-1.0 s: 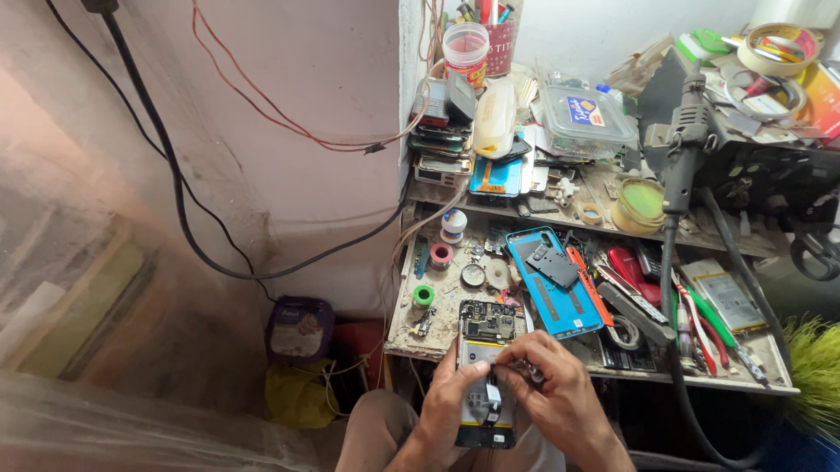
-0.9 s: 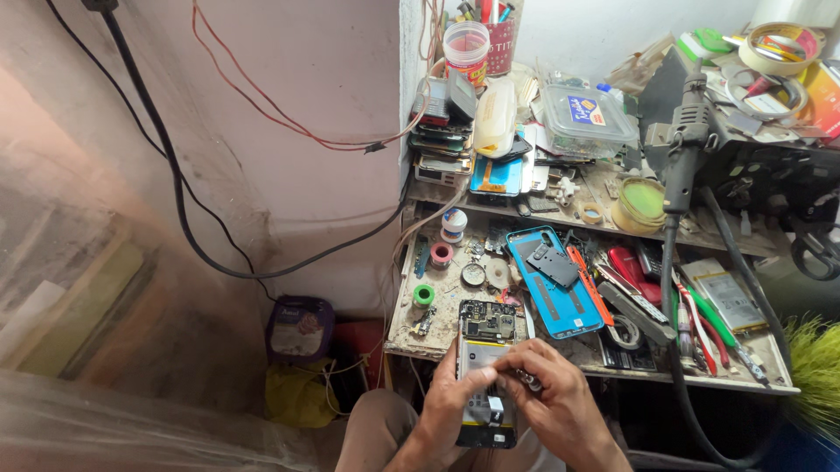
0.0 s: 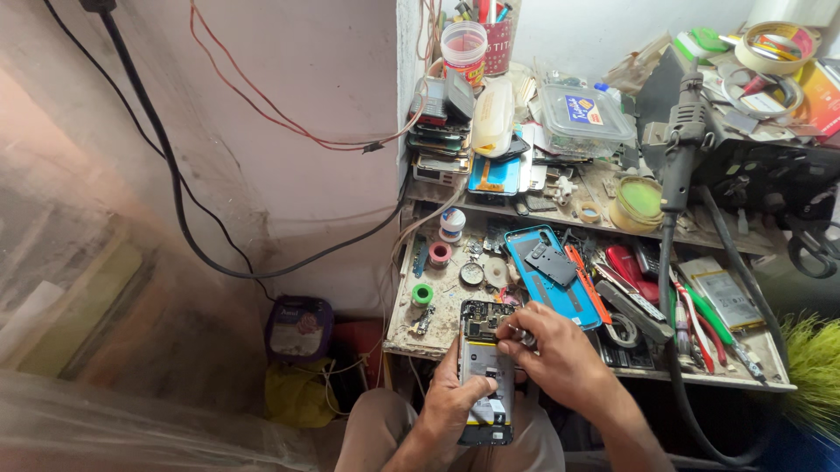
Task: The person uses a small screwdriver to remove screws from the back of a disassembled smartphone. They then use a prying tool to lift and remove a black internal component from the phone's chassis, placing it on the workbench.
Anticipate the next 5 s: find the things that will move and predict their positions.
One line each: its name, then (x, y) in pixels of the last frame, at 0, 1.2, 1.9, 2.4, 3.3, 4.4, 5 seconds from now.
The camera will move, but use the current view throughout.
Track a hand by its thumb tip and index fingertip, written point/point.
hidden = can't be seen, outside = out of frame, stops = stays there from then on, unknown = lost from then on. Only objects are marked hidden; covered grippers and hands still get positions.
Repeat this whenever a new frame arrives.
opened smartphone with exposed battery: (487, 372) (477, 444) outside outside outside outside outside
small metal screwdriver: (522, 337) (548, 446) outside outside outside (549, 461) (549, 461)
black phone circuit board: (486, 321) (483, 392) (484, 423) (482, 427) (485, 428) (493, 437) (495, 434)
left hand: (493, 382)/(496, 335) outside/(488, 408) outside/(493, 432) outside/(494, 437) outside/(491, 436) outside/(501, 444) outside/(501, 443)
right hand: (500, 345)/(504, 334) (514, 418)/(518, 398) (534, 448)/(526, 426) (538, 451)/(529, 432) (518, 463)/(517, 448) (519, 471)/(524, 458) (523, 469)/(527, 458)

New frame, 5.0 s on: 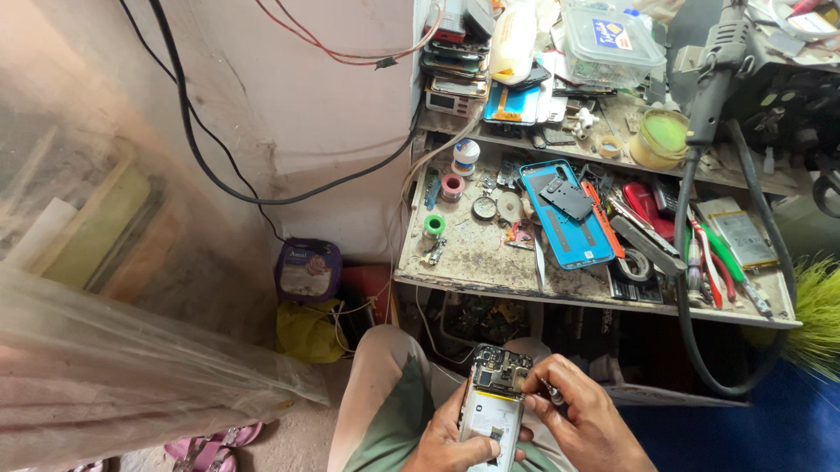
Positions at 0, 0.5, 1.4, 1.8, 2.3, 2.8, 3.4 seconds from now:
small metal screwdriver: (554, 396) (558, 397) (541, 393) (545, 385) (547, 383) (544, 376) (546, 374)
right hand: (527, 403)/(532, 393) (526, 398)/(534, 393) (508, 389)/(509, 381) (510, 378)/(509, 363) (511, 377)/(517, 367) (509, 379)/(520, 371) (504, 378)/(525, 358)

